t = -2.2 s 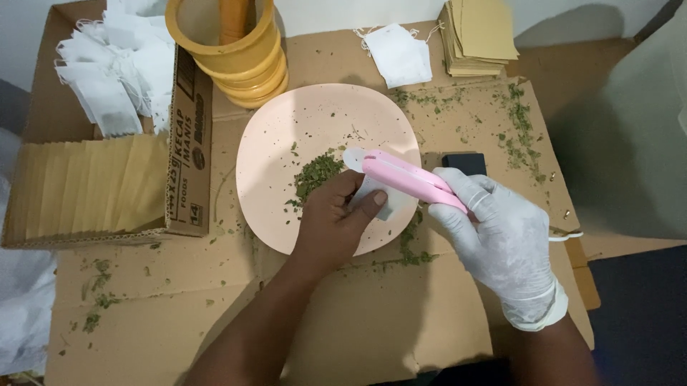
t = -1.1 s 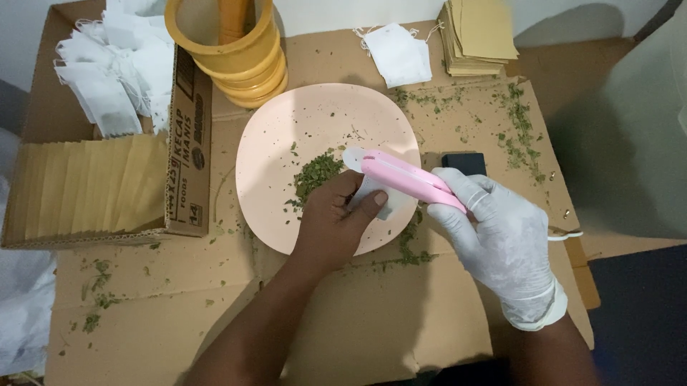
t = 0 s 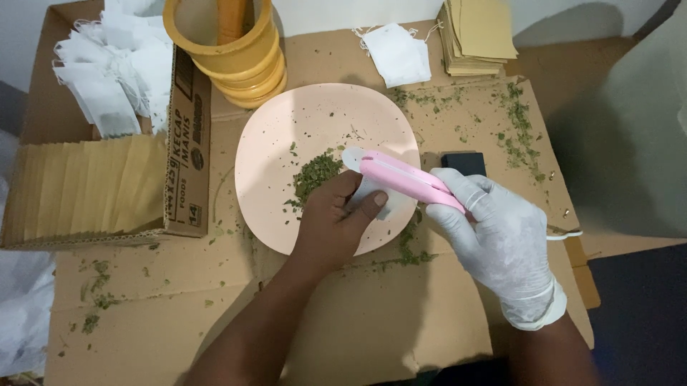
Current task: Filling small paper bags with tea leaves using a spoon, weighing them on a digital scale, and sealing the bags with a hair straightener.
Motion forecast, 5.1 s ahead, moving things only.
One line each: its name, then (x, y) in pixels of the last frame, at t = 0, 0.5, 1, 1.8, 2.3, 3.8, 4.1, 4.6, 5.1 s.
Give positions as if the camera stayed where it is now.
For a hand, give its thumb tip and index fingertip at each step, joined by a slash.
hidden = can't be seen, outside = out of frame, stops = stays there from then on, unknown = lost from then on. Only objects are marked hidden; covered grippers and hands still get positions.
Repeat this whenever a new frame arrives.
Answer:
pink hair straightener: (418, 181) (459, 159) (513, 138) (477, 126) stops
filled white tea bag: (382, 196) (385, 188) (386, 187) (382, 192) (359, 207) (280, 245) stops
brown paper envelope: (482, 28) (482, 28) (482, 28) (482, 28) (482, 28) (482, 28) (482, 28) (472, 8) (443, 9)
left hand: (379, 202)/(379, 190) (373, 186)/(377, 188) (375, 195)/(374, 183) (372, 197)/(375, 183) (353, 194)/(357, 185) (241, 108)/(232, 89) (246, 89)/(238, 71) (230, 74)/(222, 54) (231, 72)/(219, 53)
right hand: (433, 206)/(436, 170) (463, 190)/(473, 145) (511, 159)/(532, 141) (417, 199)/(422, 154) (389, 215)/(394, 171) (463, 158)/(464, 123) (486, 96)/(504, 62) (492, 63)/(476, 38) (497, 42)/(494, 13)

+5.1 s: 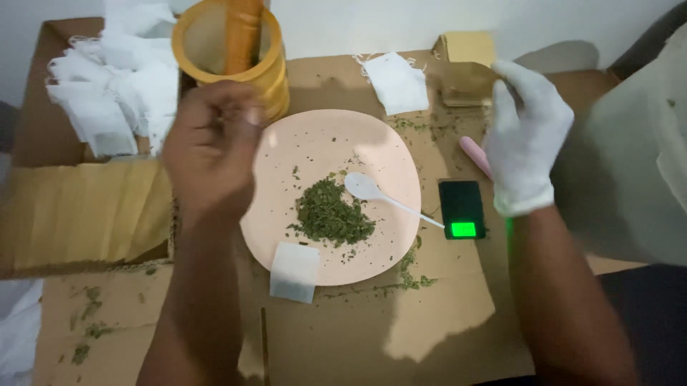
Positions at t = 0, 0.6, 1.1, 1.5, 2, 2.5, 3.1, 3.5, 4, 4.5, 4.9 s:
brown paper envelope: (472, 77) (320, 176) (326, 180) (327, 166) (333, 161) (336, 163) (336, 166) (337, 167) (340, 168) (341, 174) (339, 176)
left hand: (256, 113)/(247, 96) (293, 183)/(299, 184) (316, 189)/(324, 201) (331, 195)/(341, 189) (342, 206)/(346, 189) (344, 209)/(350, 194) (356, 215)/(347, 190) (351, 215)/(347, 191) (351, 217)/(347, 193) (346, 219)/(341, 203) (342, 218)/(342, 196)
right hand: (501, 90)/(500, 65) (380, 180)/(391, 143) (383, 194)/(365, 177) (375, 195)/(368, 185) (360, 206)/(361, 192) (356, 210)/(362, 186) (354, 209)/(363, 183) (357, 208)/(363, 182) (359, 208)/(360, 185) stops

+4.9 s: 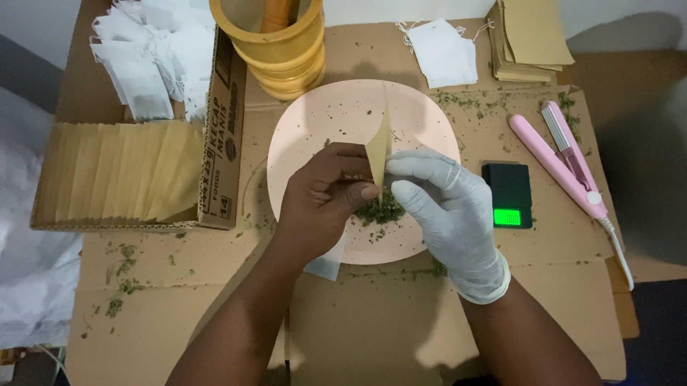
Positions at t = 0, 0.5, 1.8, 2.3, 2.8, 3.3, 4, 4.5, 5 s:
brown paper envelope: (379, 145) (379, 146) (373, 150) (365, 155) (356, 153) (344, 149) (363, 168) (377, 175) (384, 164)
left hand: (374, 195)/(376, 171) (377, 187)/(375, 166) (369, 180)/(379, 174) (377, 186)/(379, 195) (374, 188)/(376, 193) (363, 179)/(362, 182) (352, 166)/(360, 157) (376, 183)/(372, 170) (349, 177)/(361, 163)
right hand: (393, 183)/(394, 162) (395, 186)/(395, 164) (368, 197)/(383, 158) (385, 179)/(391, 149) (394, 172)/(386, 181) (375, 183)/(369, 164) (399, 169)/(393, 168) (386, 178)/(389, 168) (387, 194)/(389, 161)

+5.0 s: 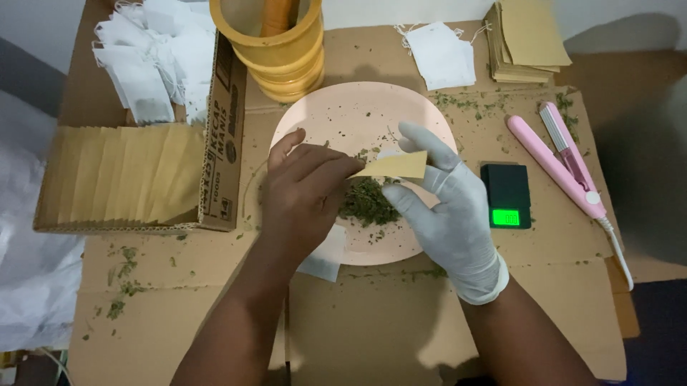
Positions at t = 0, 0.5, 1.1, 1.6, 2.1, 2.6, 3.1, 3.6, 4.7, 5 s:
brown paper envelope: (382, 166) (380, 170) (384, 170) (382, 171) (374, 185) (362, 224) (339, 192) (344, 194) (359, 214) (360, 220)
left hand: (348, 178)/(360, 164) (324, 167)/(332, 155) (328, 164)/(327, 142) (318, 168)/(330, 151) (357, 222)/(360, 154) (346, 254)/(373, 176) (349, 213)/(341, 148) (351, 212)/(348, 155) (343, 220)/(358, 174) (340, 243)/(370, 178)
right hand: (386, 195)/(387, 162) (394, 189)/(392, 167) (390, 191)/(392, 148) (389, 193)/(386, 159) (390, 171)/(399, 132) (366, 211)/(355, 192) (367, 202)/(359, 197) (374, 206)/(357, 200) (393, 223)/(396, 228) (391, 226)/(396, 234)

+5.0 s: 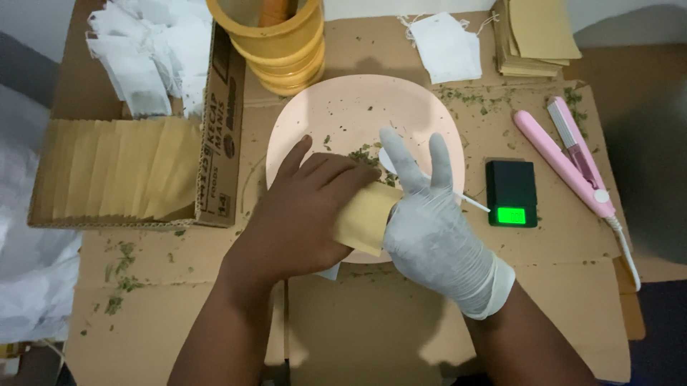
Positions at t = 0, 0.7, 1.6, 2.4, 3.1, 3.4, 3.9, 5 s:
filled white tea bag: (328, 271) (328, 271) (298, 259) (304, 262) (402, 188) (391, 187) (386, 179) (400, 178)
brown paper envelope: (363, 217) (322, 172) (330, 164) (330, 163) (351, 161) (358, 167) (365, 167) (372, 172)
left hand: (342, 240)/(374, 173) (334, 193)/(322, 134) (330, 194)/(325, 128) (335, 186)/(327, 123) (350, 185)/(339, 120) (353, 193)/(350, 127) (360, 193)/(358, 129) (368, 205)/(371, 132)
right hand: (395, 223)/(400, 231) (387, 199)/(378, 173) (340, 242)/(329, 220) (340, 243)/(335, 234) (464, 172)/(461, 160) (453, 171)/(445, 157) (448, 161)/(441, 149) (441, 156)/(449, 153)

